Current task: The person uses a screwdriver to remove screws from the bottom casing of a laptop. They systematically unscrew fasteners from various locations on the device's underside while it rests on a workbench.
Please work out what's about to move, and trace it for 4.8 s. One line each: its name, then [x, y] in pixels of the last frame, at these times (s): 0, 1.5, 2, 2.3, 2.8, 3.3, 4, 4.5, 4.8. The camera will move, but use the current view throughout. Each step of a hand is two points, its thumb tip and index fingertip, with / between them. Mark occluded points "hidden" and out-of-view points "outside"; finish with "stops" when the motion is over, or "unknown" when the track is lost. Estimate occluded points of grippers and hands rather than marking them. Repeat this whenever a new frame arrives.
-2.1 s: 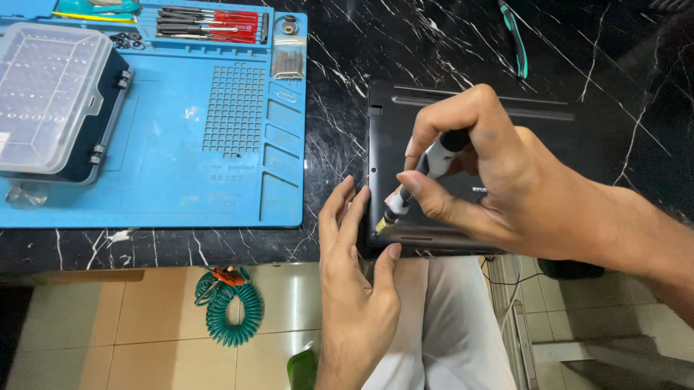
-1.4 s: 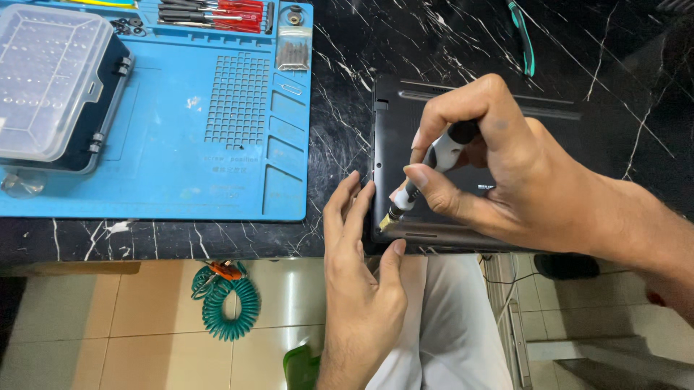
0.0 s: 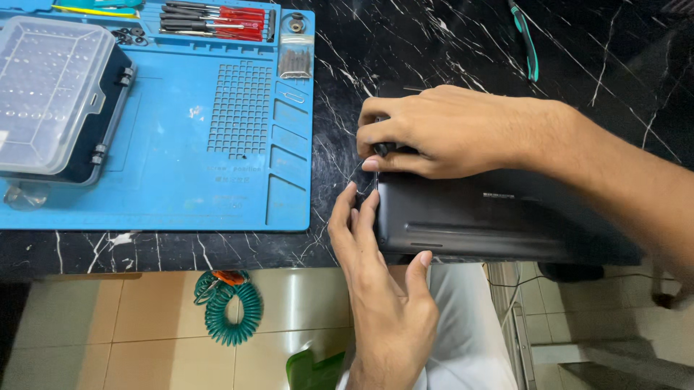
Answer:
white and black precision screwdriver: [384, 146] [396, 129] [388, 113] [407, 109] [422, 108] [463, 138] outside outside outside
left hand: [421, 260]/[377, 194] [465, 246]/[381, 181] [469, 236]/[381, 175] [461, 246]/[385, 181] [462, 240]/[392, 173] [458, 234]/[392, 172] [587, 258]/[602, 215] [659, 271]/[666, 249] [664, 268]/[666, 252]
right hand: [369, 177]/[377, 161] [431, 199]/[401, 146] [394, 169]/[388, 138] [360, 161]/[379, 143] [373, 143]/[394, 129] [413, 169]/[427, 150] outside outside outside

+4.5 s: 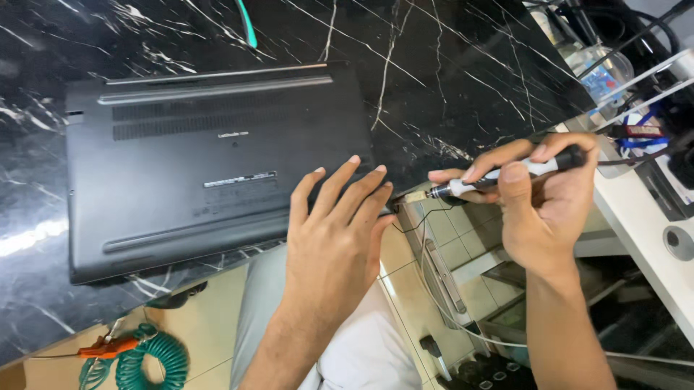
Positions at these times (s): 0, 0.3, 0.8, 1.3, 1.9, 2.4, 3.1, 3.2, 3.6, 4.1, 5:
white and black precision screwdriver: [493, 180] [494, 181] [485, 185] [473, 175] [472, 176] [469, 181] [463, 168] [458, 167] [458, 173] [457, 175] [460, 166]
left hand: [391, 211]/[388, 188] [388, 209]/[391, 190] [390, 210]/[390, 200] [387, 213]/[390, 202] [388, 215]/[389, 204] [387, 210]/[387, 205] [280, 182]/[222, 145] [277, 181]/[229, 145] [265, 180]/[219, 160] [263, 178]/[215, 150] [263, 180]/[217, 150]
right hand: [511, 166]/[535, 161] [512, 173]/[534, 166] [473, 185]/[510, 166] [457, 169]/[470, 155] [445, 164]/[482, 154] [461, 177]/[474, 161] [459, 167]/[468, 153] [476, 167]/[476, 140] [471, 185]/[462, 152] [481, 193]/[468, 143] [488, 179]/[473, 139]

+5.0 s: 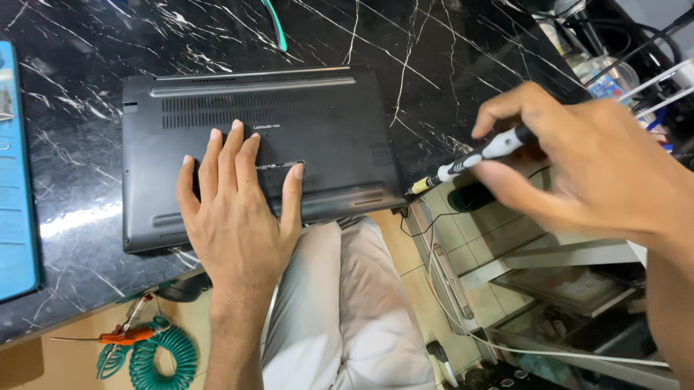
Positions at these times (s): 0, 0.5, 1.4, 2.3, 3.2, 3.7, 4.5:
white and black precision screwdriver: [475, 158] [495, 109] [317, 101] [253, 70] [248, 72] [254, 70] [310, 59]
left hand: [297, 167]/[256, 140] [296, 167]/[255, 138] [295, 169]/[246, 136] [294, 169]/[247, 135] [295, 174]/[256, 157] [292, 174]/[259, 159] [294, 174]/[264, 158]
right hand: [501, 169]/[487, 134] [490, 114]/[527, 84] [315, 98]/[336, 78] [252, 43]/[235, 43] [260, 57]/[234, 48] [243, 49]/[238, 45] [303, 61]/[322, 32]

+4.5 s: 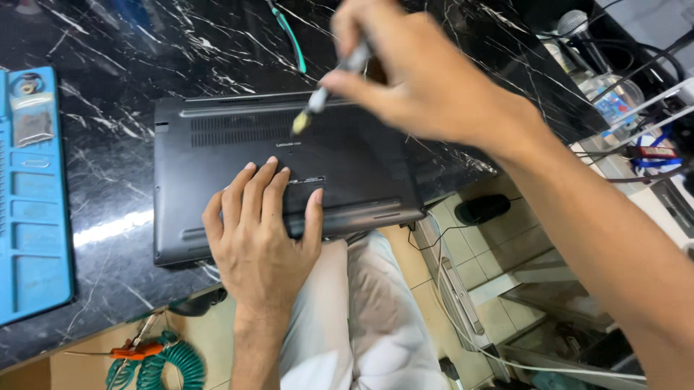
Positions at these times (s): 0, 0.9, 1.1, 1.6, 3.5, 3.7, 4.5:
white and black precision screwdriver: [334, 82] [447, 57] [429, 39] [410, 17] [420, 26] [416, 19] [415, 23]
left hand: [315, 189]/[287, 174] [408, 165]/[372, 77] [405, 171]/[381, 83] [406, 168]/[384, 82] [408, 170]/[376, 81] stops
right hand: [327, 84]/[347, 58] [448, 49]/[471, 37] [425, 38]/[439, 12] [391, 24]/[397, 2] [402, 3]/[420, 10] [412, 11]/outside [403, 2]/[418, 10]

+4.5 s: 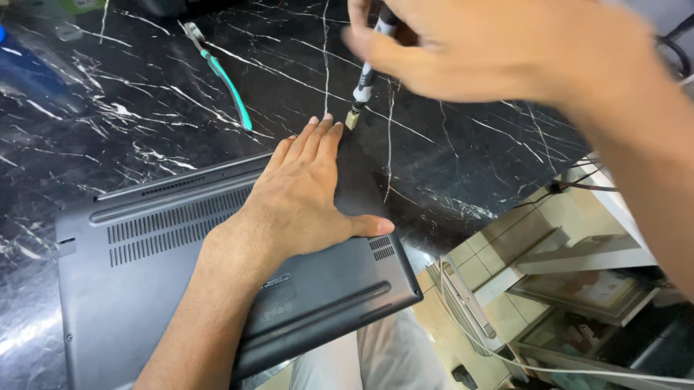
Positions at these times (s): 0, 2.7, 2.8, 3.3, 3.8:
white and black precision screwdriver: [371, 67] [374, 78] [372, 79] [473, 190] [303, 142]
black laptop: [233, 265] [233, 265] [233, 265] [245, 254] [250, 263]
left hand: [392, 225]/[334, 123] [308, 144]/[264, 138] [301, 158]/[273, 148] [210, 342]/[95, 309] [273, 357]/[138, 317]
right hand: [349, 46]/[371, 48] [379, 55]/[367, 50] [391, 56]/[383, 47] [440, 203]/[431, 181] [286, 154]/[305, 149]

